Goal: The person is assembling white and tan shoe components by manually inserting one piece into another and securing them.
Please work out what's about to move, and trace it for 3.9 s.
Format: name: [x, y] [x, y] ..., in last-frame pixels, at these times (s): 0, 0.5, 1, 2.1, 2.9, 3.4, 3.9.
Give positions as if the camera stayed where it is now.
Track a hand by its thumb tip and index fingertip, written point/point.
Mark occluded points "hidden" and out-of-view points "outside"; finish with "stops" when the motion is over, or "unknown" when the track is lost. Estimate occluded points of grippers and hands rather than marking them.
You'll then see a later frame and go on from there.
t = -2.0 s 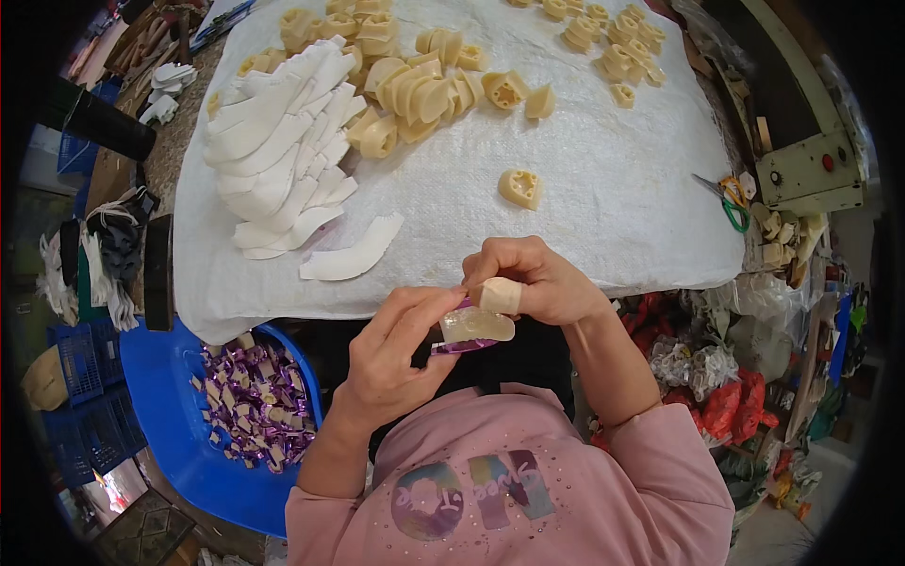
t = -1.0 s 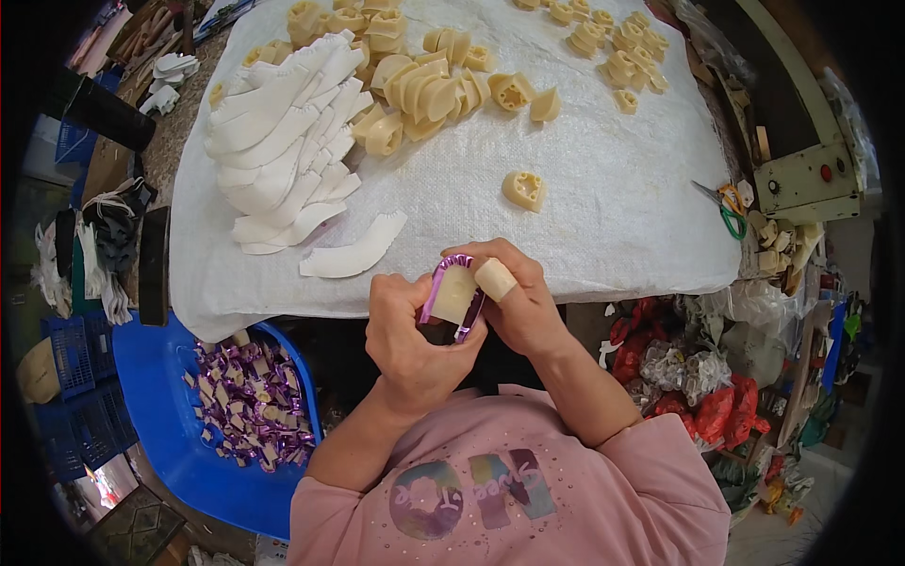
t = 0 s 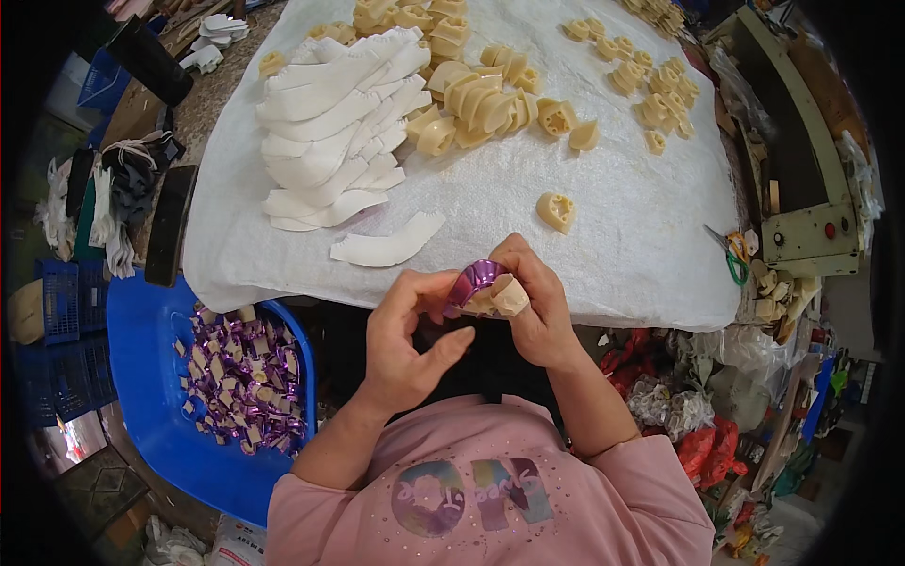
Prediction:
tan heel wrapped in purple foil: [478, 289] [467, 299] [427, 316] hidden hidden hidden hidden
curved white strip with purple face: [390, 248] [390, 248] [390, 248] [393, 238] [431, 259] [421, 262] [439, 283]
tan plastic heel block: [556, 212] [556, 212] [556, 212] [556, 212] [560, 248] [540, 264] [481, 311]
left hand: [468, 325]/[456, 281] [448, 319]/[456, 314] [394, 326]/[394, 327] [381, 302]/[392, 282] [410, 256]/[438, 236] [396, 259]/[424, 245] [429, 289]/[461, 269]
right hand: [485, 289]/[489, 279] [481, 258]/[462, 278] [438, 279]/[424, 296] [423, 266]/[416, 245] [552, 255]/[566, 229] [545, 275]/[539, 243] [487, 305]/[495, 293]

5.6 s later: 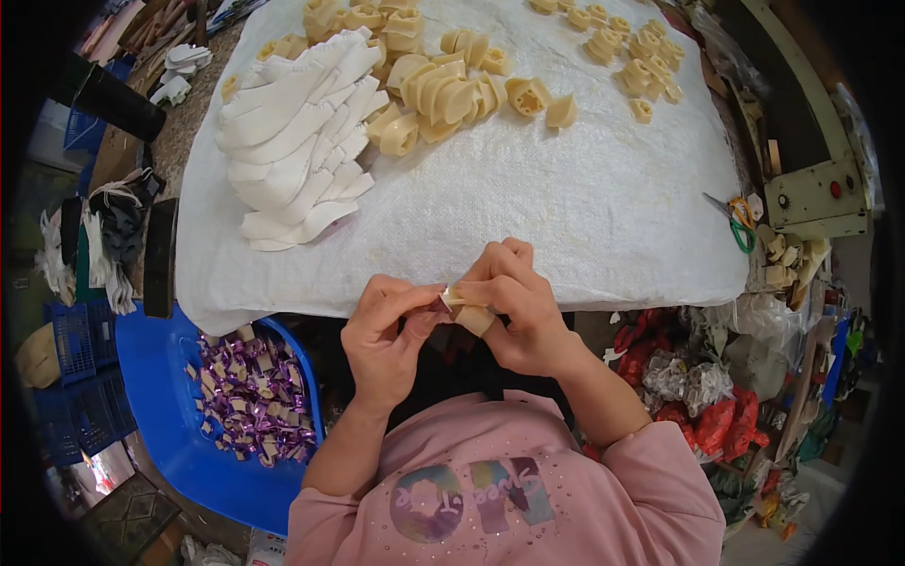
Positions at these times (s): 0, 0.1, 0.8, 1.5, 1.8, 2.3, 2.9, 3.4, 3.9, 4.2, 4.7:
curved white strip with purple face: [445, 297] [450, 308] [416, 265] [482, 298] [463, 302] [458, 324] [449, 293] [478, 306] [458, 306] [453, 304] [458, 317]
tan plastic heel block: [458, 300] [460, 309] [407, 284] [472, 306] [461, 304] [466, 327] [465, 304] [463, 302] [460, 320] stops
left hand: [434, 310]/[432, 285] [443, 312]/[440, 294] [410, 305]/[411, 305] [459, 323]/[459, 320] [449, 320]/[449, 320] [463, 335]/[459, 342] [458, 301]/[449, 290] [461, 314]/[453, 304] [442, 316]/[453, 259] [432, 316]/[446, 260] [443, 327]/[449, 266]
right hand: [464, 314]/[457, 302] [463, 323]/[458, 310] [464, 324]/[467, 296] [506, 307]/[477, 291] [484, 313]/[469, 299] [473, 326]/[454, 286] [476, 301]/[472, 283] [491, 314]/[487, 268] [463, 340]/[457, 283] [464, 321]/[452, 287] [453, 329]/[430, 306]

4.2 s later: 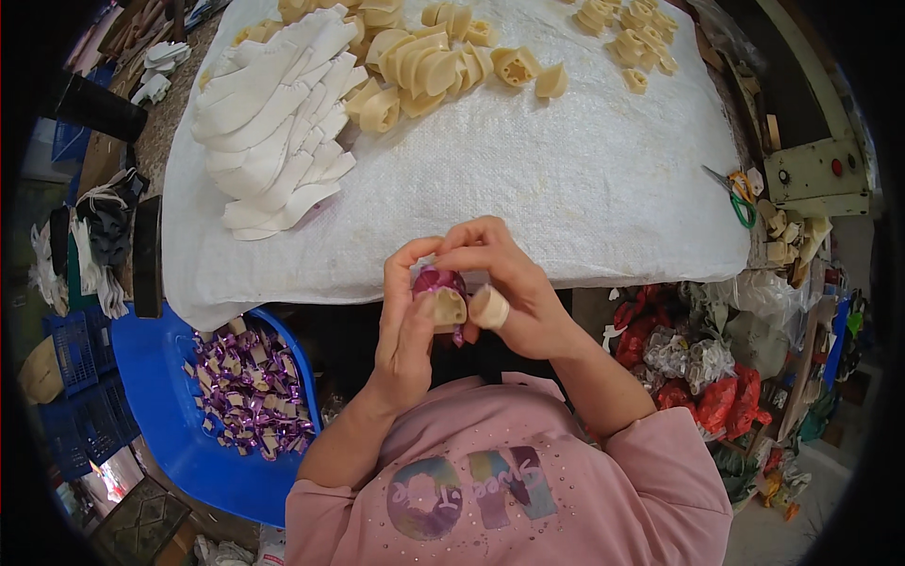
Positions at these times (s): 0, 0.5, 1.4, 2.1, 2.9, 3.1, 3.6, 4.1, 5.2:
curved white strip with purple face: [441, 286] [447, 300] [426, 266] [450, 305] [450, 280] [452, 277] [448, 271] [512, 301] [484, 333]
tan plastic heel block: [444, 304] [449, 307] [427, 275] [449, 293] [449, 288] [450, 283] [446, 273] [517, 300] [469, 326]
left hand: [419, 300]/[433, 239] [429, 312]/[435, 245] [462, 351]/[397, 225] [457, 305]/[447, 259] [468, 285]/[433, 269] [468, 280]/[432, 260] [473, 287]/[444, 260] [483, 329]/[470, 297] [472, 333]/[483, 325]
right hand: [453, 304]/[439, 268] [442, 313]/[417, 289] [435, 292]/[442, 262] [461, 271]/[460, 269] [472, 260]/[443, 250] [475, 252]/[445, 247] [478, 261]/[456, 234] [511, 246]/[498, 268] [445, 260]/[439, 290]

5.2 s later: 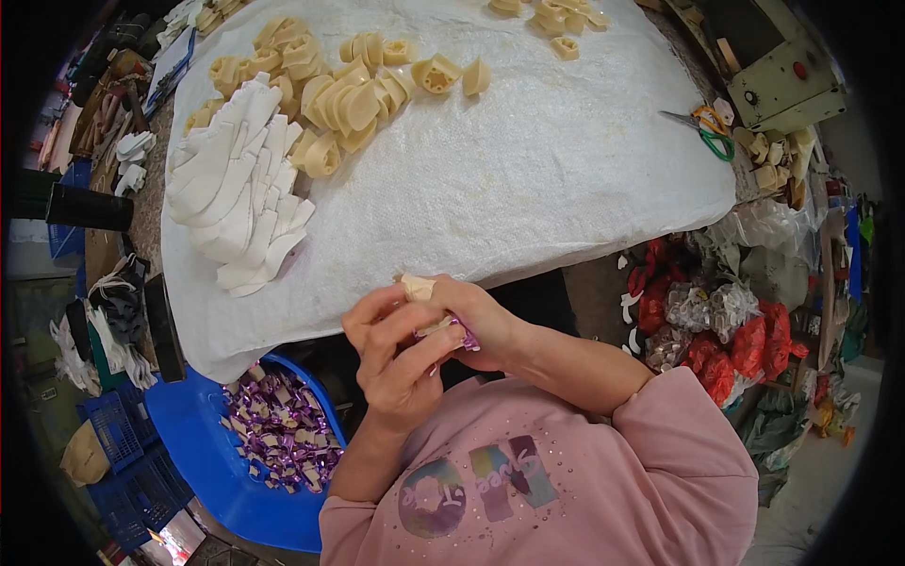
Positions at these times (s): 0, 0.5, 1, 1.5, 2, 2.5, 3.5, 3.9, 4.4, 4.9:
curved white strip with purple face: [460, 334] [429, 344] [425, 331] [258, 358] hidden hidden hidden hidden hidden hidden
tan plastic heel block: [444, 330] [425, 343] [426, 331] [258, 358] hidden hidden hidden hidden hidden hidden
stack of curved white strips: [236, 187] [236, 187] [236, 187] [236, 187] [236, 187] [233, 192] [222, 270] [239, 274] [183, 271] [143, 355]
small clump of tan heel blocks: [315, 153] [315, 153] [315, 153] [315, 153] [315, 153] [315, 153] [346, 166] [362, 174] [344, 173] [336, 163]
left hand: [449, 336]/[451, 327] [423, 340]/[404, 349] [427, 326]/[415, 330] [258, 374]/[252, 366] [252, 422]/[240, 412] [231, 248]/[222, 243] [229, 323]/[223, 292] [231, 340]/[221, 307] [189, 345]/[184, 307] [173, 424]/[159, 382]
right hand: [411, 274]/[412, 303] [450, 337]/[411, 300] [433, 328]/[413, 297] [442, 183]/[437, 148] [412, 149]/[402, 124] [356, 170]/[338, 153] [303, 260]/[267, 209] [391, 207]/[358, 160] [407, 184]/[353, 142] [230, 328]/[183, 317]

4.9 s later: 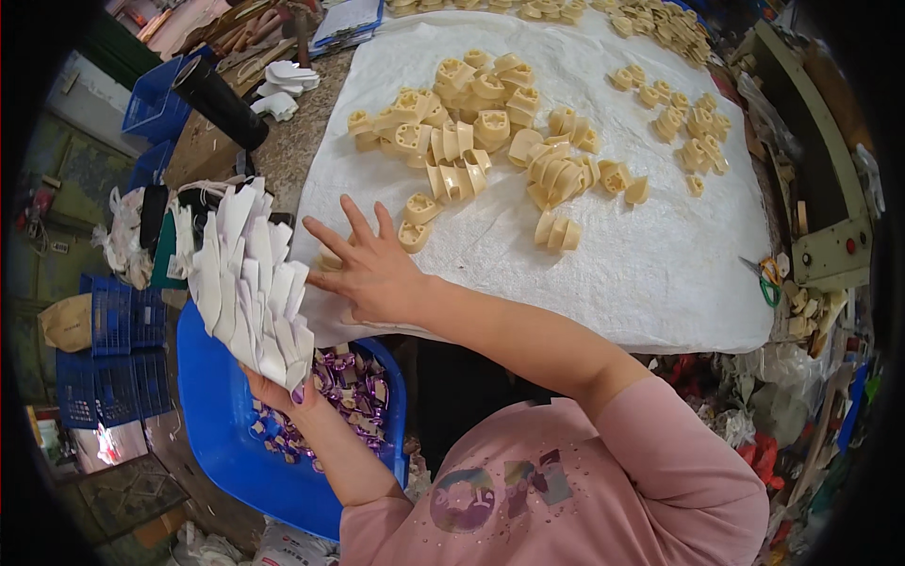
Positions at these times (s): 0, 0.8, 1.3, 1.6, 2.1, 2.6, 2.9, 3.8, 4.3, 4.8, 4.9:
stack of curved white strips: [252, 286] [340, 244] [439, 253] [438, 249] [445, 251] [440, 245] [422, 250] [445, 247] [452, 245] stops
curved white strip with purple face: hidden hidden hidden hidden hidden hidden hidden [535, 251] [601, 281] [573, 303] [571, 308]
curved white strip: hidden hidden hidden hidden hidden hidden hidden [428, 244] [451, 271] [492, 316] [501, 322]
small clump of tan heel blocks: [557, 232] [557, 232] [570, 268] [570, 278] stops
nested row of tan heel blocks: [557, 174] [601, 163] [543, 132] stops
tan plastic heel block: [614, 177] [614, 177] [614, 177] [614, 177] [601, 201] hidden hidden hidden hidden hidden hidden
tan plastic heel block: [636, 191] [636, 191] [636, 191] [621, 210] [591, 244] hidden hidden hidden hidden hidden hidden
left hand: [239, 363]/[240, 316] [293, 309]/[305, 265] [399, 285]/[387, 250] [399, 287]/[373, 259] [410, 300]/[365, 263] [463, 296]/[469, 272] [456, 295]/[461, 271] [483, 292]/[476, 256] [413, 272]/[406, 237] [425, 297]/[442, 266] [462, 320]/[482, 292]
right hand: [352, 300]/[310, 269] [588, 224]/[610, 181] [548, 252]/[552, 208] [626, 199]/[639, 166] [596, 251]/[597, 217] [518, 225]/[491, 203] [453, 225]/[434, 217] [540, 265]/[548, 250] [601, 300]/[609, 287] [579, 319]/[585, 310] [579, 322]/[585, 312]

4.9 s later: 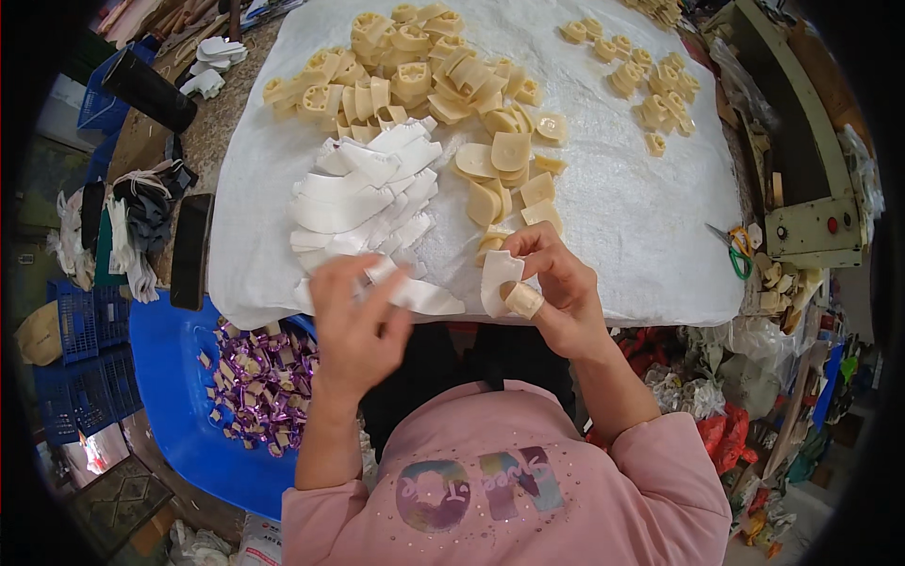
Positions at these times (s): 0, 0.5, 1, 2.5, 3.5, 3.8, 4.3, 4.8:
curved white strip with purple face: [496, 279] [533, 262] [488, 298] [449, 289] [444, 296] [460, 293] [474, 321] [455, 338]
tan plastic heel block: [496, 254] [496, 254] hidden [488, 317] [470, 290] [474, 292] [484, 321] [462, 312]
left hand: [377, 294]/[394, 263] [357, 267]/[367, 234] [495, 329]/[493, 289] [437, 302]/[470, 275] [431, 301]/[436, 285] [454, 308]/[454, 286] [476, 320]/[468, 306] [458, 325]/[459, 320]
right hand: [507, 296]/[513, 284] [535, 284]/[544, 269] [495, 320]/[501, 298] [497, 309]/[505, 298] [494, 311]/[490, 302] [488, 317]/[490, 313] [491, 330]/[488, 320] [480, 346]/[477, 321]

